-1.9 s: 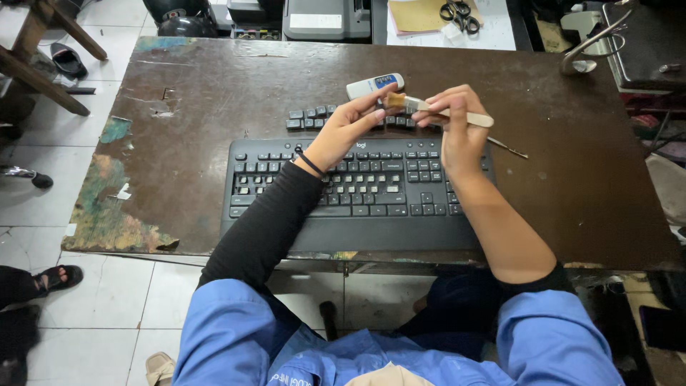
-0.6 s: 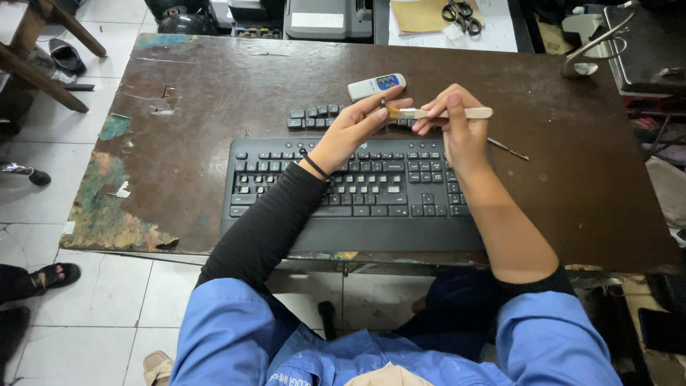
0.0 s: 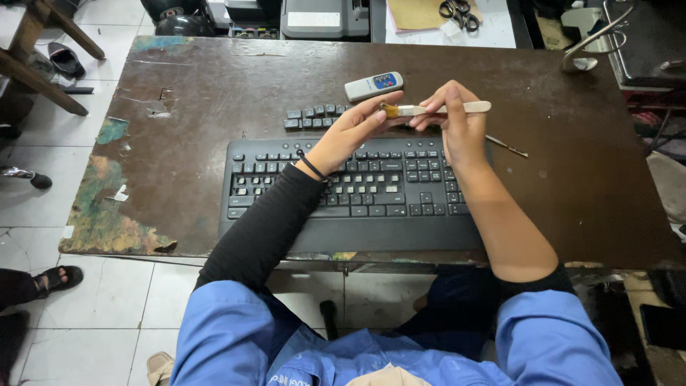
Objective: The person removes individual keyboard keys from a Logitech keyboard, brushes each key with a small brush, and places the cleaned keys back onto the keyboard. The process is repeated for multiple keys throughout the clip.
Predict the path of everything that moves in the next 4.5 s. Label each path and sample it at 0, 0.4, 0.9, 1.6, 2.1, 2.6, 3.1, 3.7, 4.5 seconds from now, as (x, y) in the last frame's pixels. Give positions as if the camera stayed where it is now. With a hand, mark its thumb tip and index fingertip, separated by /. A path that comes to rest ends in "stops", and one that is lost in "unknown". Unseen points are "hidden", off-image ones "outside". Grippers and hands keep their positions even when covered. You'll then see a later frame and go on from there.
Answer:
small wooden-handled brush: (436, 109) (435, 110) (427, 130) (425, 119) (427, 126) (411, 156) (413, 157) (415, 153) (411, 157)
black keycap: (383, 107) (380, 104) (376, 107) (393, 119) (390, 127) (392, 165) (396, 174) (395, 172) (401, 176)
left hand: (383, 113)/(400, 90) (384, 109)/(396, 87) (371, 97)/(387, 84) (387, 117)/(398, 103) (386, 136)/(388, 127) (379, 176)/(382, 166) (394, 206)/(390, 178) (405, 216)/(389, 176) (410, 219)/(391, 176)
right hand: (454, 86)/(430, 110) (452, 90)/(426, 111) (395, 121)/(399, 112) (400, 118)/(398, 108) (394, 137)/(391, 119) (398, 172)/(397, 165) (401, 171)/(403, 167) (402, 174)/(406, 167) (400, 180)/(404, 171)

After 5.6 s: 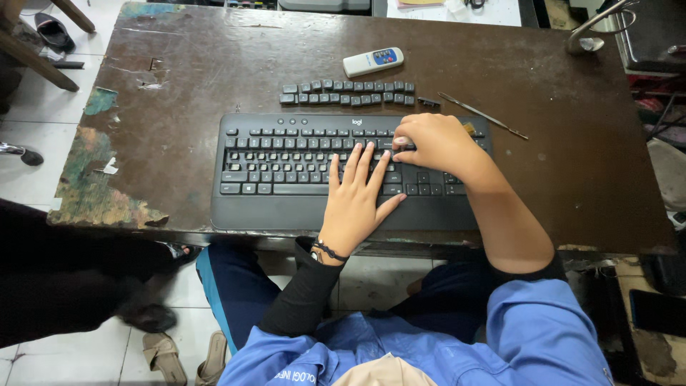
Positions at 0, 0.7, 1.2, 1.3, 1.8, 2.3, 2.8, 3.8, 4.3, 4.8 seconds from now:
small wooden-handled brush: (431, 135) (429, 159) (451, 80) (447, 76) (444, 79) (418, 99) (421, 100) (417, 93) (408, 98) (422, 88)
black keycap: (409, 87) (409, 87) (409, 87) (409, 87) (408, 82) (377, 83) (372, 78) (372, 86) stops
left hand: (404, 197)/(388, 154) (399, 192)/(388, 156) (380, 181)/(376, 153) (367, 161)/(366, 137) (367, 84)/(366, 86) (379, 98)/(380, 76) (374, 90)/(378, 67) (372, 98)/(377, 76) stops
right hand: (399, 157)/(403, 146) (400, 183)/(406, 170) (420, 77)/(413, 73) (413, 79)/(410, 71) (415, 87)/(417, 80) (382, 94)/(386, 81) (390, 80)/(386, 66) (420, 83)/(403, 98) (411, 92)/(397, 105) (437, 74)/(413, 95)

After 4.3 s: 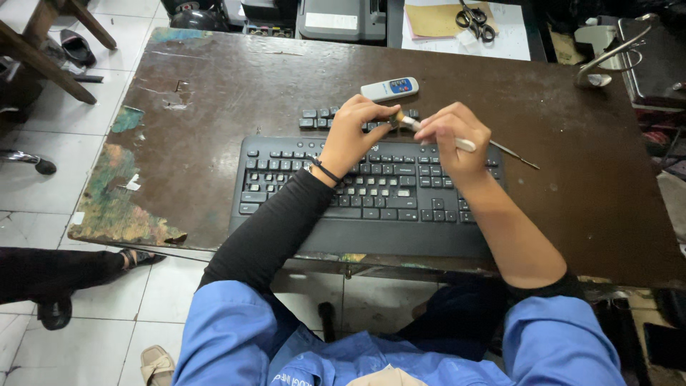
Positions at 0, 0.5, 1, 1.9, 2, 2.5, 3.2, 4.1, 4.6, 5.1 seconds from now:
small wooden-handled brush: (433, 132) (447, 123) (439, 126) (446, 122) (454, 114) (436, 126) (428, 135) (421, 147) (428, 137) (424, 142)
left hand: (392, 126)/(396, 109) (394, 127)/(399, 111) (393, 128)/(397, 111) (395, 128)/(398, 109) (395, 128)/(398, 111) (390, 128)/(395, 111) (391, 130)/(395, 113) (393, 132)/(394, 116) (393, 128)/(392, 116) (392, 132)/(387, 123)
right hand: (438, 128)/(420, 137) (463, 112)/(437, 128) (447, 113)/(427, 132) (466, 106)/(436, 126) (470, 102)/(442, 119) (448, 110)/(426, 132) (436, 129)/(420, 140) (420, 149)/(413, 149) (435, 135)/(419, 140) (426, 144)/(413, 146)

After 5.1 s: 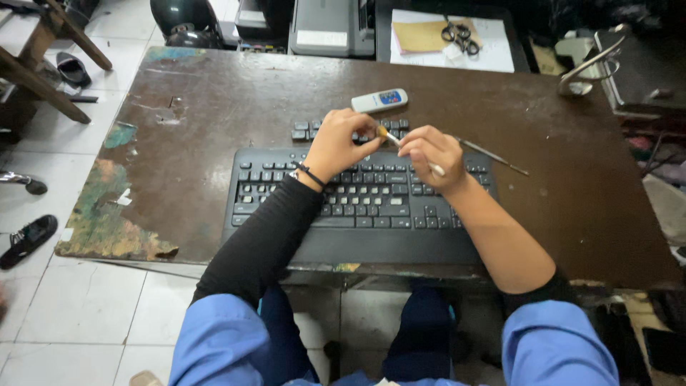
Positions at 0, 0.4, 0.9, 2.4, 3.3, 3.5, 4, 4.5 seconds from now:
small wooden-handled brush: (411, 151) (418, 137) (412, 135) (427, 133) (427, 149) (429, 143) (410, 158) (404, 172)
black keycap: (377, 132) (382, 128) (377, 122) (390, 126) (394, 127) (396, 125) (386, 173) (385, 185)
left hand: (380, 143)/(374, 134) (382, 139)/(380, 127) (377, 131)/(381, 116) (388, 126)/(391, 117) (392, 133)/(396, 113) (391, 133)/(394, 107) (372, 151)/(371, 133) (381, 191)/(384, 152)
right hand: (412, 153)/(400, 155) (424, 132)/(409, 143) (419, 132)/(403, 142) (398, 126)/(401, 122) (396, 131)/(395, 126) (399, 130)/(401, 118) (388, 176)/(388, 170) (390, 191)/(394, 182)

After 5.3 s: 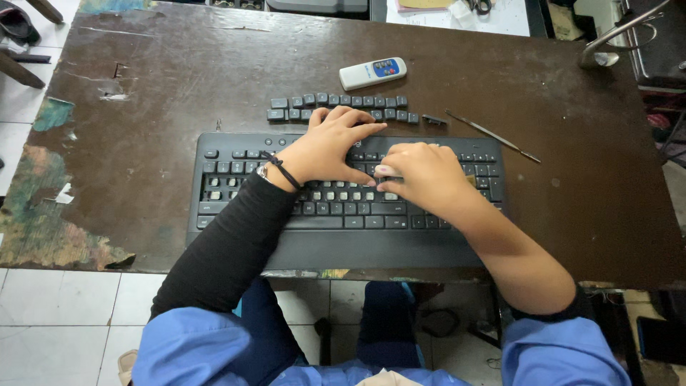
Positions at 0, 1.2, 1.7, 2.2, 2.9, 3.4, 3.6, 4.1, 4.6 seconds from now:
small wooden-handled brush: (422, 175) (445, 109) (424, 125) (429, 136) (439, 115) (436, 116) (433, 131) (436, 119) (438, 115)
black keycap: (402, 102) (401, 100) (382, 105) (387, 116) (380, 110) (373, 98) (375, 103) stops
left hand: (374, 188)/(379, 130) (377, 126)/(378, 105) (376, 110)/(379, 86) (390, 124)/(397, 101) (382, 122)/(381, 97) (374, 112)/(373, 89) (378, 117)/(376, 91) (378, 122)/(381, 98) (380, 121)/(380, 96)
right hand: (387, 186)/(388, 178) (406, 100)/(403, 92) (381, 113)/(388, 91) (384, 122)/(389, 101) (473, 87)/(421, 119) (468, 100)/(417, 115) (459, 90)/(418, 137) (471, 92)/(424, 125) (476, 88)/(425, 117)

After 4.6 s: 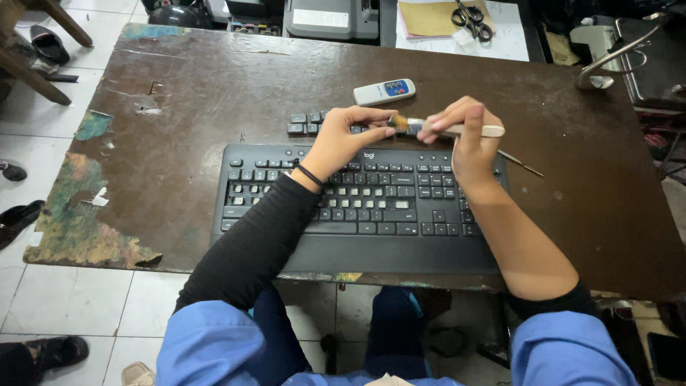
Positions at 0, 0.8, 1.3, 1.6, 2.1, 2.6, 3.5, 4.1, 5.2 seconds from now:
small wooden-handled brush: (447, 129) (451, 134) (456, 126) (456, 123) (459, 101) (428, 151) (429, 141) (437, 138) (433, 142)
black keycap: (392, 121) (392, 121) (394, 121) (395, 122) (383, 107) (387, 119) (386, 124) (385, 119) (390, 123)
left hand: (394, 134)/(393, 112) (395, 133)/(394, 111) (397, 136)/(398, 113) (397, 136)/(398, 113) (390, 120)/(386, 99) (388, 128)/(388, 110) (386, 134)/(388, 118) (382, 127)/(388, 110) (391, 133)/(394, 114)
right hand: (482, 104)/(435, 130) (489, 107)/(439, 135) (497, 103)/(446, 126) (495, 101)/(448, 123) (458, 98)/(457, 98) (407, 155)/(410, 149) (413, 137)/(417, 140) (426, 134)/(419, 136) (423, 141)/(418, 140)

